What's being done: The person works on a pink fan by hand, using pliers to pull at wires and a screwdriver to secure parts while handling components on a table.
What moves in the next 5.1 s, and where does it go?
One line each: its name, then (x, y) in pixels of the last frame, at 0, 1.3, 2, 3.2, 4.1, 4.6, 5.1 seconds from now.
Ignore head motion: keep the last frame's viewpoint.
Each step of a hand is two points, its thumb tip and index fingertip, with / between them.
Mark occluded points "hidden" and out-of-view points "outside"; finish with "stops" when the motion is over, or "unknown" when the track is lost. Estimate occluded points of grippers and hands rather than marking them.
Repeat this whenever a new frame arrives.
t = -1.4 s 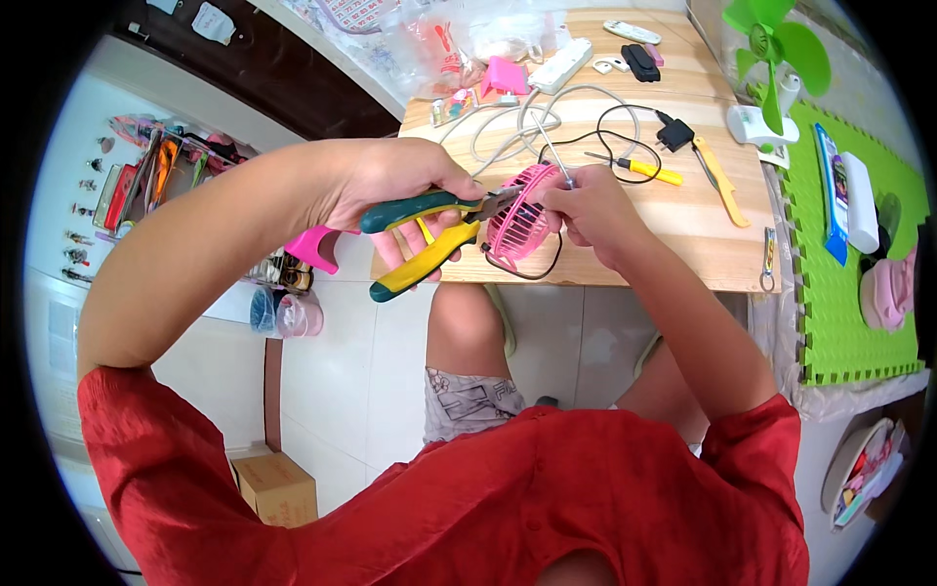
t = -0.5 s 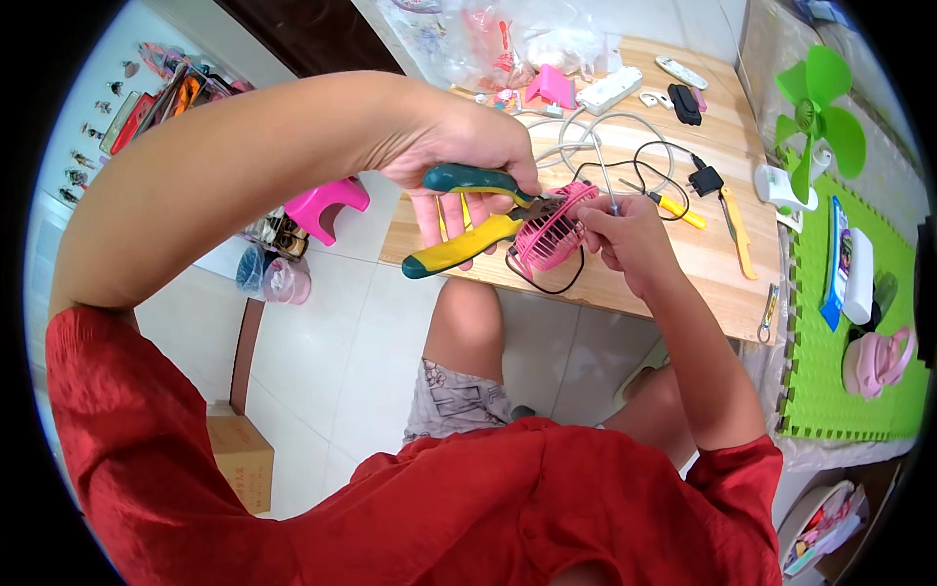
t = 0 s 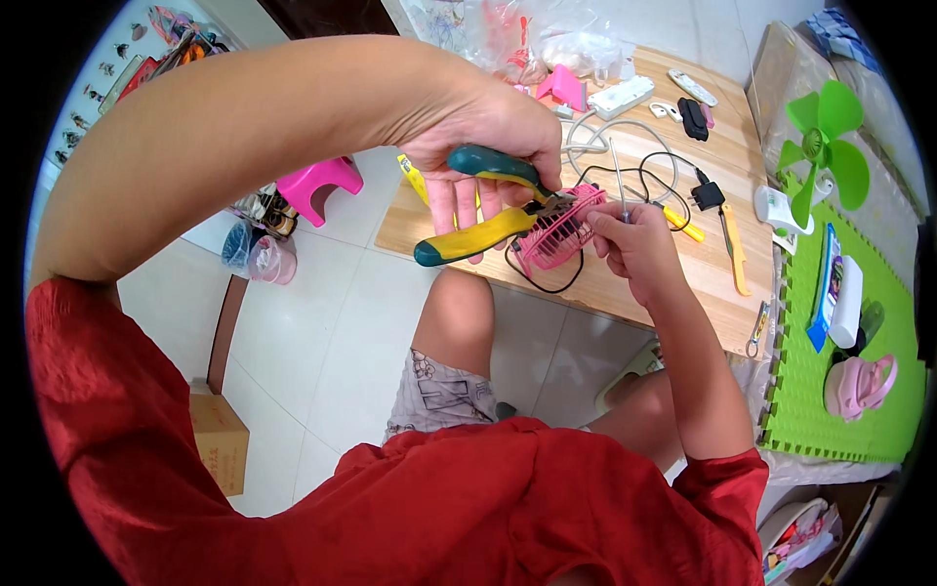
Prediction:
screwdriver with clear purple handle: (622, 196) (619, 218) (613, 247) (605, 250) (609, 247) (615, 251) (607, 249)
left hand: (548, 175)/(510, 213) (560, 193)/(527, 198) (551, 178)/(510, 215) (561, 183)/(520, 216) (568, 190)/(525, 216) (566, 190)/(520, 216) (562, 191)/(512, 212)
right hand: (588, 210)/(581, 214) (610, 222)/(609, 240) (618, 256)/(619, 246) (613, 259)/(616, 245) (622, 260)/(625, 261) (627, 261)/(633, 262) (611, 262)/(623, 262)

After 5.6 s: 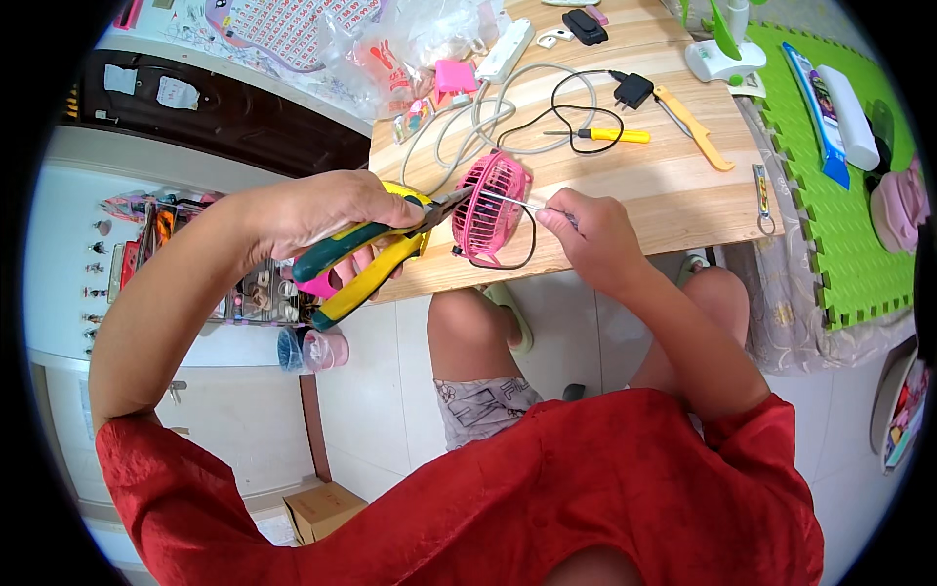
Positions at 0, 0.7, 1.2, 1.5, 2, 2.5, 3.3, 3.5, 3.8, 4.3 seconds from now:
yellow and green pliers: (398, 233) (399, 234) (394, 228) (393, 225) (391, 220) (379, 233) (409, 288) (471, 295) (539, 274) (583, 209)
screwdriver with clear purple handle: (533, 207) (537, 206) (538, 207) (539, 203) (537, 201) (559, 193) (552, 167) (591, 182) (608, 169) (642, 141)
left hand: (420, 212)/(400, 253) (424, 210)/(401, 259) (419, 194)/(404, 240) (412, 193)/(401, 237) (413, 184)/(401, 232) (357, 217)/(400, 254) (384, 272)/(425, 306) (454, 285)/(490, 318) (520, 269)/(561, 291) (594, 229)/(582, 243)
right hand: (542, 208)/(553, 212) (545, 208)/(555, 222) (541, 206)/(565, 220) (545, 203)/(569, 212) (545, 190)/(567, 212) (563, 199)/(567, 216) (512, 192)/(507, 191) (556, 211)/(558, 213) (582, 190)/(583, 193) (614, 155)/(612, 160)

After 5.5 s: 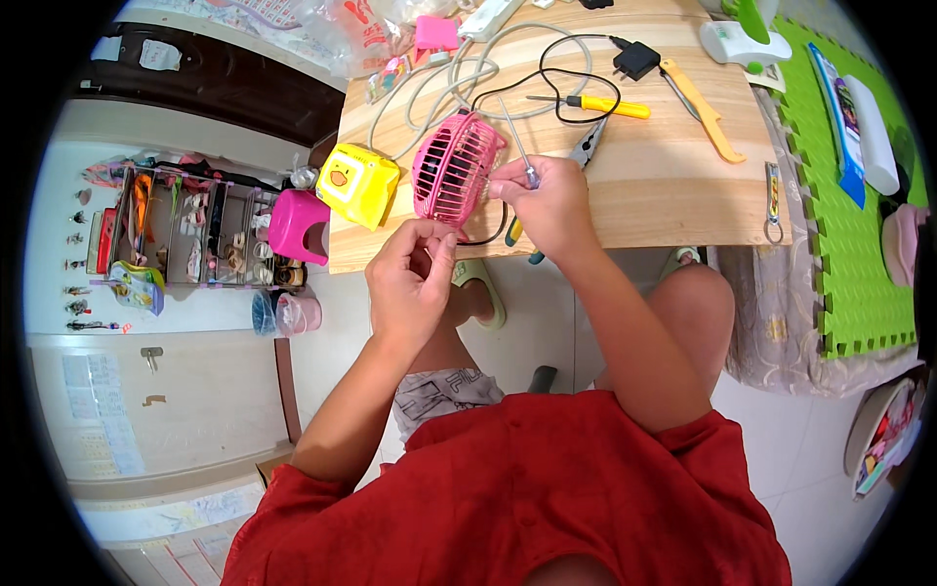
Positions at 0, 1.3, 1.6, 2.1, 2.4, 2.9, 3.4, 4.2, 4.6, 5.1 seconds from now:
screwdriver with clear purple handle: (521, 151) (523, 169) (523, 175) (551, 191) (589, 204) (583, 195) (582, 203) (606, 232) (609, 239) (605, 254)
small metal screw with nut: hidden hidden (469, 217) (460, 240) (471, 256) (472, 248) (476, 251) (480, 263) stops
left hand: (453, 234)/(449, 233) (462, 223)/(458, 202) (462, 225)/(452, 206) (446, 236)/(442, 220) (459, 262)/(454, 245) (461, 252)/(460, 238) (463, 253)/(463, 239) (471, 271)/(465, 249) (473, 274)/(458, 255) (471, 269)/(457, 259)
right hand: (497, 181)/(496, 179) (482, 209)/(477, 207) (480, 214)/(475, 211) (468, 237)/(471, 223) (476, 255)/(483, 236) (490, 242)/(488, 229) (496, 249)/(495, 236) (490, 260)/(490, 241) (492, 259)/(493, 248) (491, 262)/(495, 247)

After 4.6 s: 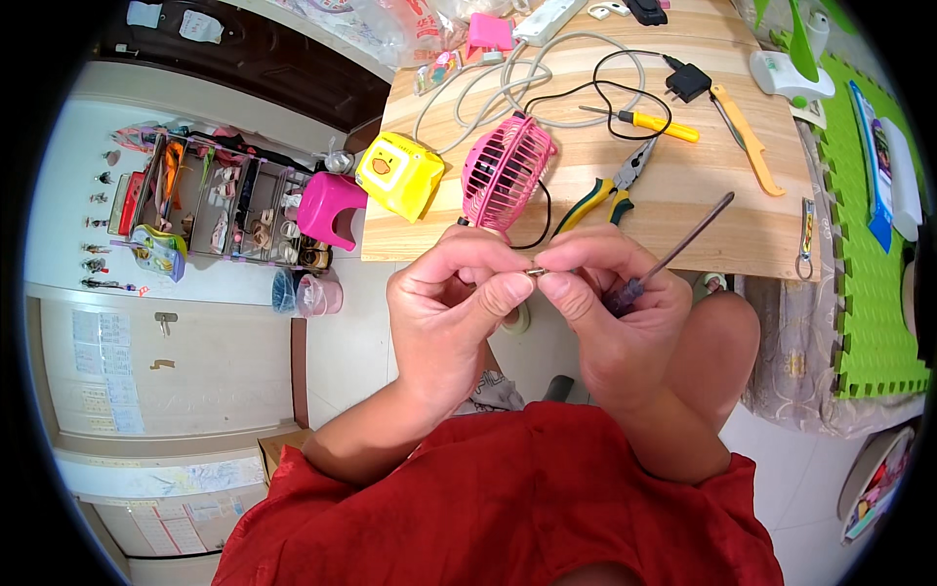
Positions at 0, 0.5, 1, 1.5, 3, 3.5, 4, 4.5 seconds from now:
screwdriver with clear purple handle: (662, 261) (656, 274) (650, 282) (611, 285) (634, 228) (641, 251) (626, 242) (642, 226)
left hand: (527, 280)/(514, 259) (524, 274)/(511, 262) (524, 272)/(514, 260) (523, 268)/(513, 258) (527, 267)/(517, 256) (534, 263)/(524, 250) (513, 257)/(512, 253) (526, 259)/(518, 250)
right hand: (546, 267)/(549, 256) (544, 269)/(552, 256) (545, 264)/(554, 256) (548, 265)/(556, 258) (552, 256)/(551, 249) (552, 257)/(552, 244) (539, 263)/(545, 256) (556, 246)/(550, 240)

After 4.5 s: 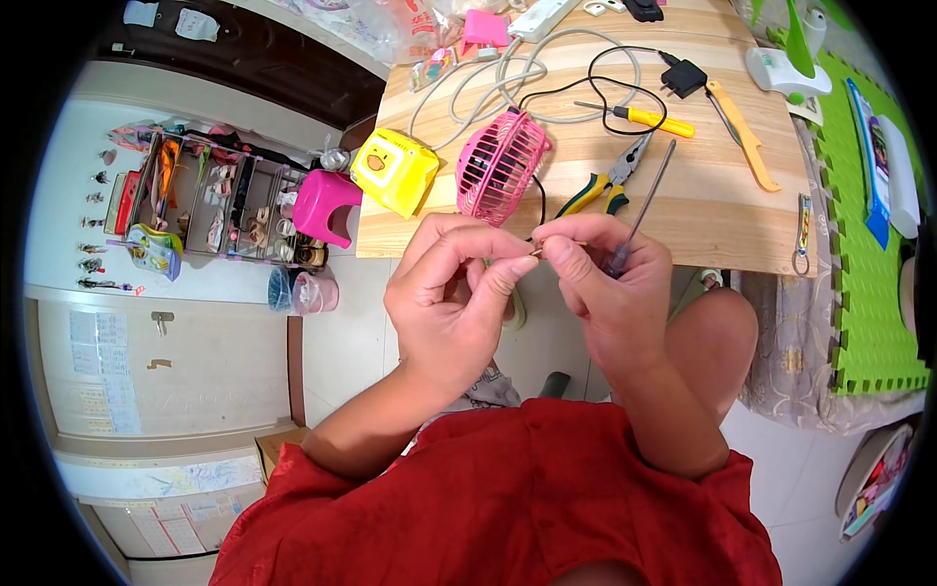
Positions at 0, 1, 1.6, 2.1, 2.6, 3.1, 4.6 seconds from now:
screwdriver with clear purple handle: (638, 220) (637, 248) (621, 263) (622, 275) (626, 268) (619, 218) (602, 173)
small metal screw with nut: (536, 252) (532, 259) (535, 266) (534, 264) (536, 262) (510, 250) hidden
left hand: (522, 253)/(514, 244) (523, 259)/(514, 253) (524, 263)/(519, 256) (525, 262)/(517, 255) (524, 260)/(517, 254) (504, 251)/(494, 236) (465, 191)/(461, 169)
right hand: (553, 240)/(547, 234) (542, 254)/(550, 244) (544, 261)/(556, 254) (543, 262)/(558, 254) (541, 260)/(553, 250) (546, 241)/(542, 235) (546, 197)/(552, 196)

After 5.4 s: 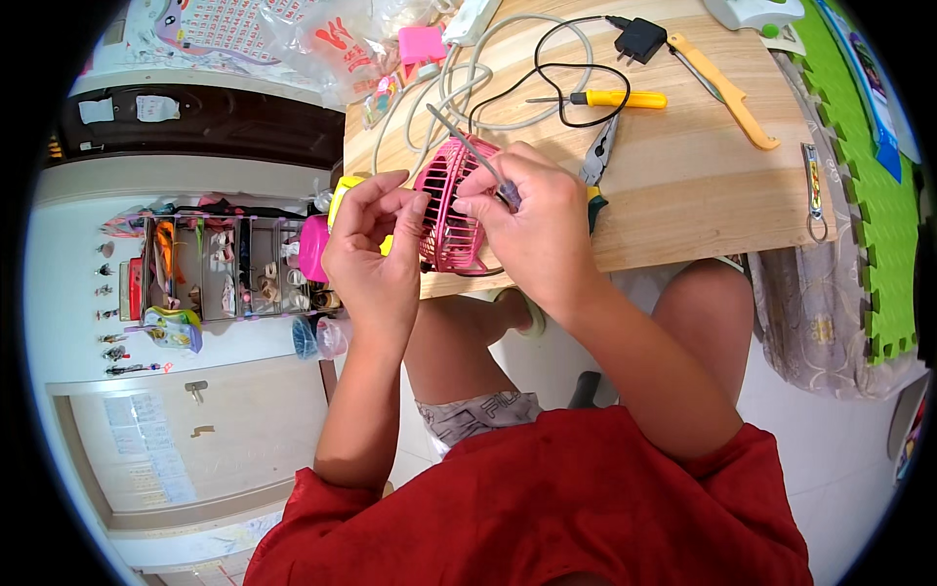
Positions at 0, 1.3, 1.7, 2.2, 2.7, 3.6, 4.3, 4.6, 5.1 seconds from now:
small pink desk fan: (455, 205) (428, 218) (408, 216) (402, 204) (417, 196) (460, 207) (459, 210) (457, 210) (446, 195)
screwdriver with clear purple handle: (482, 161) (423, 172) (410, 224) (435, 245) (500, 214) (595, 196) (579, 180) (567, 172) (549, 179)
left hand: (423, 192)/(402, 173) (407, 216)/(415, 208) (394, 229)/(403, 217) (397, 238)/(404, 226) (384, 204)/(391, 184) (450, 232)/(452, 190) (453, 243)/(452, 196) (454, 243)/(432, 198) (473, 221)/(431, 195)
right hand: (473, 194)/(478, 181) (442, 194)/(425, 170) (433, 207)/(413, 200) (450, 203)/(428, 204) (485, 197)/(461, 191) (540, 220)/(542, 199) (528, 222)/(545, 193) (515, 220)/(539, 193) (491, 218)/(516, 194)

